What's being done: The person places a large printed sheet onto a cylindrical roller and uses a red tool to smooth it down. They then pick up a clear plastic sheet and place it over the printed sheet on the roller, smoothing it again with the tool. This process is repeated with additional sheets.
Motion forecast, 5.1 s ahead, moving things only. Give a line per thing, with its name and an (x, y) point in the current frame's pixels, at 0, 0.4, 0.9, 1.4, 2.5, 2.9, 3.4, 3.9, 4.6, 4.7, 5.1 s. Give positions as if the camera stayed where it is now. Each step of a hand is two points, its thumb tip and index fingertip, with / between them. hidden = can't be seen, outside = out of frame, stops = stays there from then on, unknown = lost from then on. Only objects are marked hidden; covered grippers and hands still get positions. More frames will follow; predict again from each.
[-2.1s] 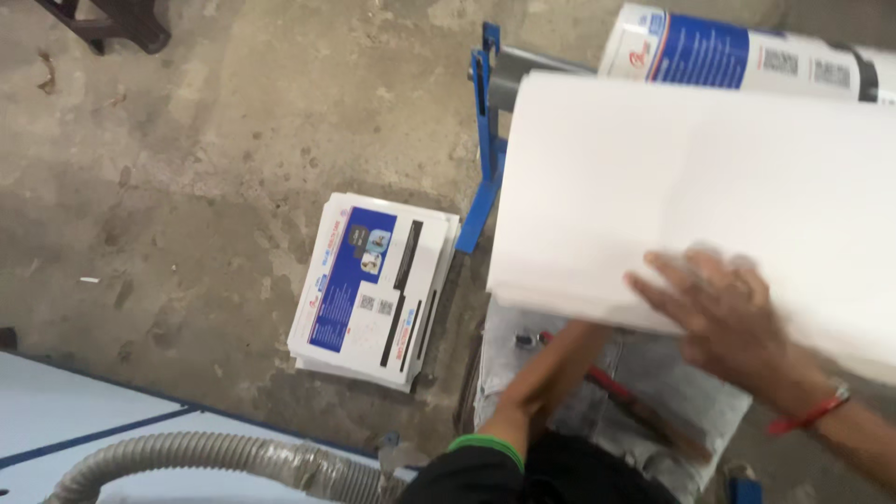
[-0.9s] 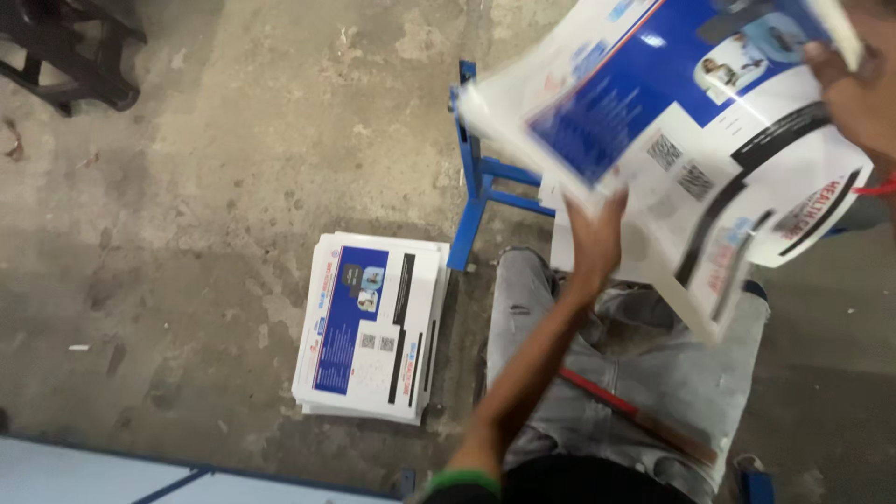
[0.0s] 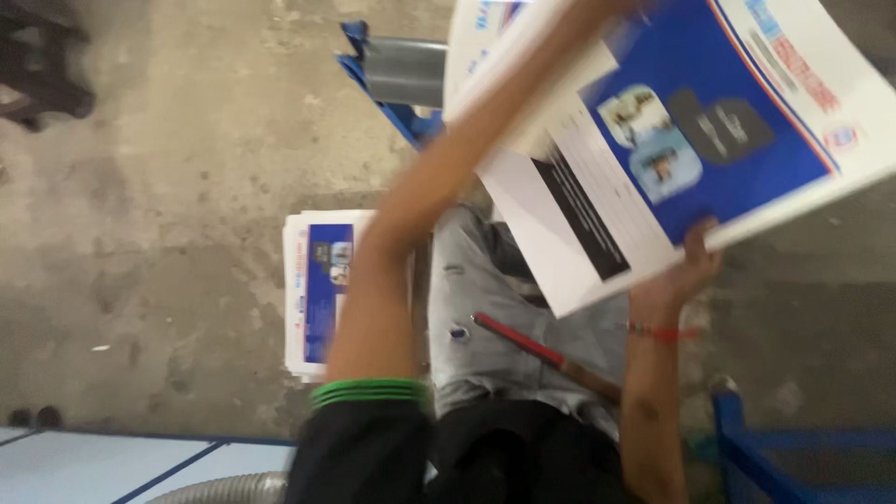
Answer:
stack of printed sheets: (672, 140) (633, 132) (596, 251) (572, 264) (495, 169) (322, 259) (341, 301) (352, 296) (352, 286) stops
roll of laminated printed sheets: (646, 126) (646, 126) (646, 126) (646, 126) (646, 126) (646, 126) (646, 126) (646, 126) (646, 126) (600, 120) (537, 63)
left hand: (626, 51)/outside (382, 126)/(387, 124) (354, 201)/(362, 181) (333, 136)/(336, 136) (407, 249)/(397, 236) (344, 342)/(333, 347) (359, 361)/(350, 371) (359, 365)/(339, 398) (449, 184)/(447, 174) (531, 135)/(528, 115) (524, 63)/(525, 43)
right hand: (711, 220)/(708, 197) (836, 224)/(846, 219) outside outside (694, 240)/(716, 209) (431, 241)/(431, 218) (365, 255)/(357, 233) (600, 285)/(607, 282) (565, 392)/(578, 370) (565, 389)/(576, 373) (551, 379)/(562, 371)

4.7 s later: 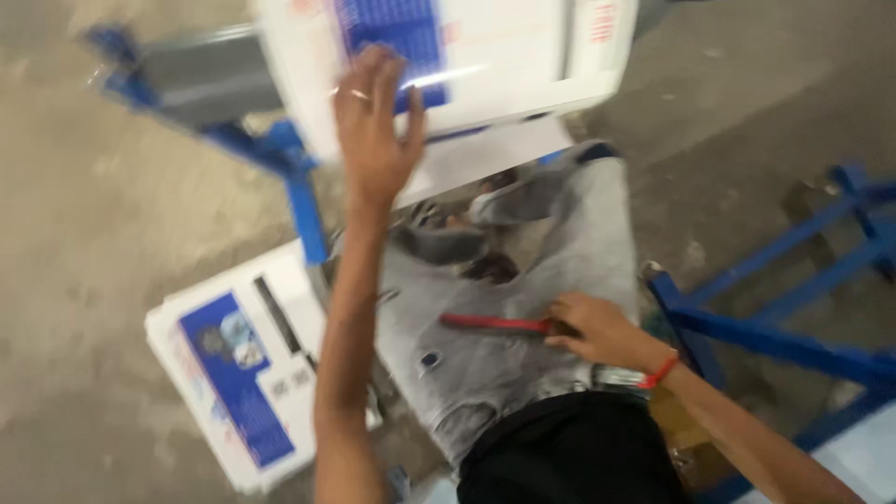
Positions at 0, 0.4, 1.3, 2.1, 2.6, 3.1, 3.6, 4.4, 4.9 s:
red blade tool with wooden handle: (518, 325) (513, 325) (520, 325) (584, 94) (390, 218) (518, 156) (586, 105) (514, 155) (532, 133)
roll of laminated printed sheets: (448, 70) (358, 32) (351, 32) (389, 23) (403, 32) (359, 59) (383, 47) (364, 29) (351, 36)
left hand: (401, 96)/(389, 71) (352, 19)/outside outside (422, 16)/outside (421, 58)/outside outside (401, 14)/outside (430, 113)/(389, 21) (374, 23)/outside
right hand: (549, 345)/(550, 325) (533, 344)/(539, 330) (528, 346)/(530, 325) (572, 99)/(569, 105) (387, 235)/(379, 231) (499, 163)/(492, 178) (594, 99)/(558, 115) (516, 109)/(492, 157) (536, 115)/(506, 156)

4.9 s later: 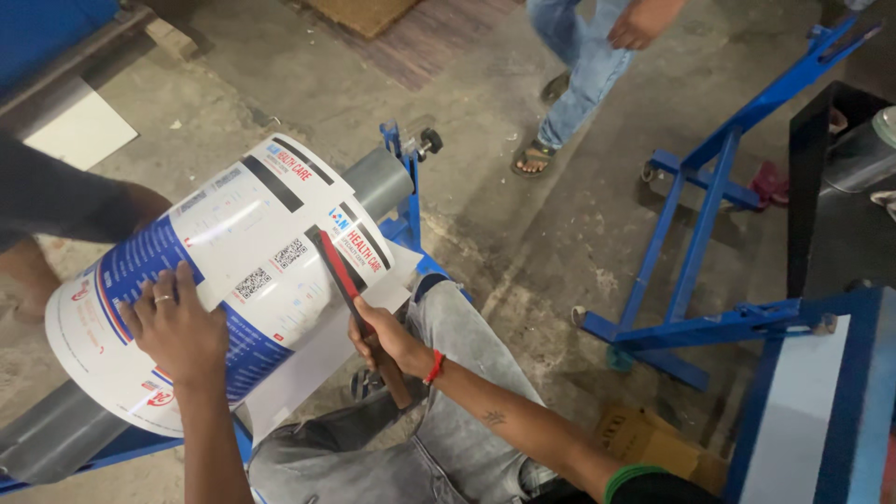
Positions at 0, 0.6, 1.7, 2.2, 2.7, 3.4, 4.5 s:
left hand: (201, 303)/(180, 277) (192, 281)/(169, 251) (185, 286)/(166, 254) (184, 287)/(164, 257) (178, 273)/(165, 245) (236, 316)/(202, 281) (223, 300)/(195, 262)

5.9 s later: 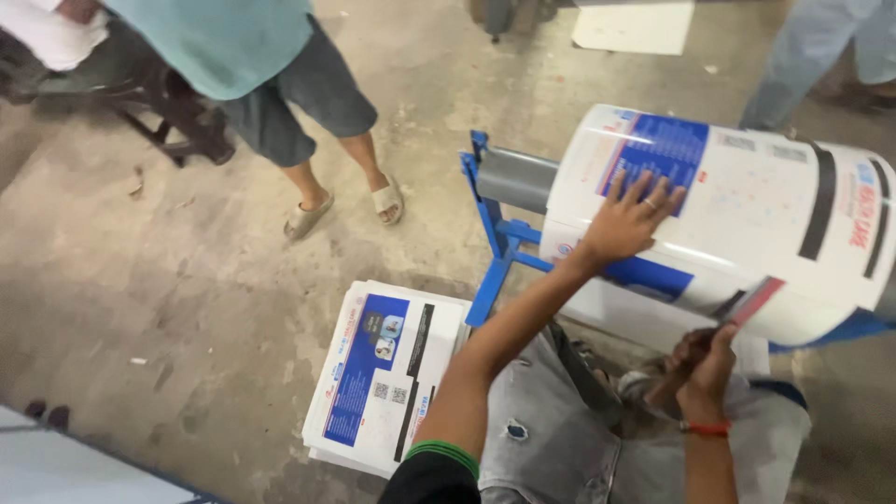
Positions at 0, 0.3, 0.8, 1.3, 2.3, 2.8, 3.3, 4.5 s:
red blade tool with wooden handle: (721, 336) (715, 330) (718, 325) (730, 323) (624, 302) (692, 331) (744, 337) (705, 334)
roll of laminated printed sheets: (721, 224) (714, 220) (709, 226) (707, 226) (693, 218) (691, 220) (680, 224) (665, 226)
left hand: (657, 233)/(688, 181) (655, 230)/(684, 173) (663, 214)/(688, 159) (661, 203)/(682, 162) (652, 224)/(681, 176) (659, 227)/(685, 175) (672, 197)/(701, 153) (648, 185)/(663, 156)
right hand: (742, 316)/(695, 330) (739, 308)/(693, 328) (736, 307)/(691, 326) (745, 310)/(703, 329) (649, 261)/(613, 288) (707, 304)/(674, 332) (759, 331)/(712, 341) (713, 332)/(673, 354)

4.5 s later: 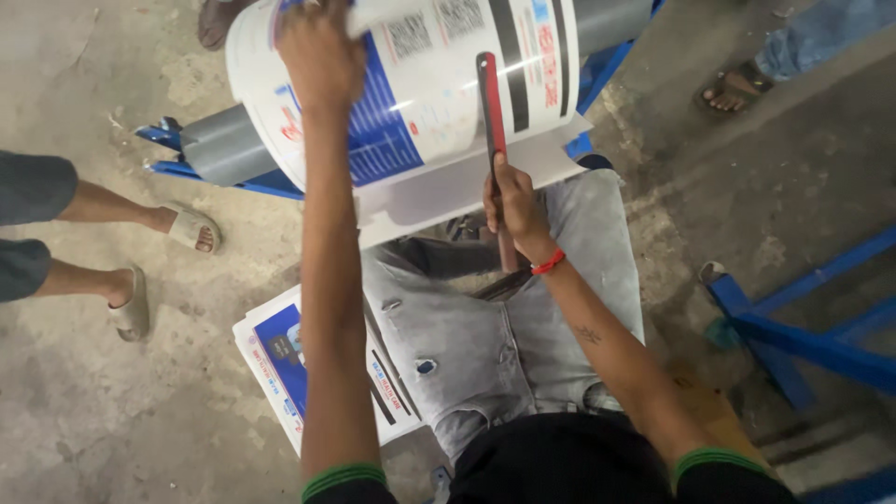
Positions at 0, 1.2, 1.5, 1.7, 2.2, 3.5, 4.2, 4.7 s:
red blade tool with wooden handle: (497, 161) (480, 155) (538, 146) (536, 150) (490, 243) (496, 429) stops
roll of laminated printed sheets: (406, 77) (406, 91) (408, 85) (412, 107) (417, 103) hidden hidden hidden
stack of printed sheets: hidden hidden hidden hidden hidden (503, 182) (425, 191) (426, 209)
left hand: (356, 46)/(343, 2) (369, 65)/(348, 17) (384, 73)/(363, 12) (386, 111)/(375, 49) (385, 98)/(376, 48) (390, 309)/(395, 292) (419, 320)/(424, 297) (427, 333)/(430, 311)
right hand: (503, 153)/(490, 195) (483, 158)/(474, 199) (551, 136)/(525, 166) (543, 132)/(517, 157) (503, 221)/(512, 258) (648, 254)/(634, 248) (532, 289)/(526, 282) (545, 47)/(521, 49)

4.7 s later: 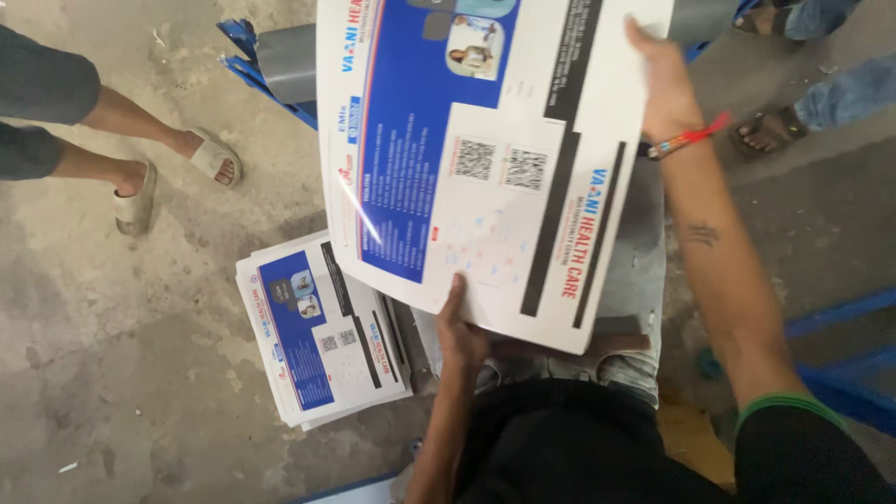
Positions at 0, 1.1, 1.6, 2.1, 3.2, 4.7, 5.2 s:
red blade tool with wooden handle: (588, 346) (588, 346) (588, 346) (588, 346) (657, 289) (564, 369) (561, 356)
stack of printed sheets: (483, 161) (457, 187) (464, 161) (561, 130) (464, 165) (446, 144) (604, 185)
left hand: (457, 280)/(459, 266) (298, 373)/(300, 358) (255, 332)/(259, 312) (368, 171)/(360, 167) (551, 224)/(548, 216) (483, 203)/(484, 186) (530, 270)/(533, 241)
right hand: (636, 23)/(609, 24) (766, 45)/(731, 32) (841, 75)/(802, 42) unknown

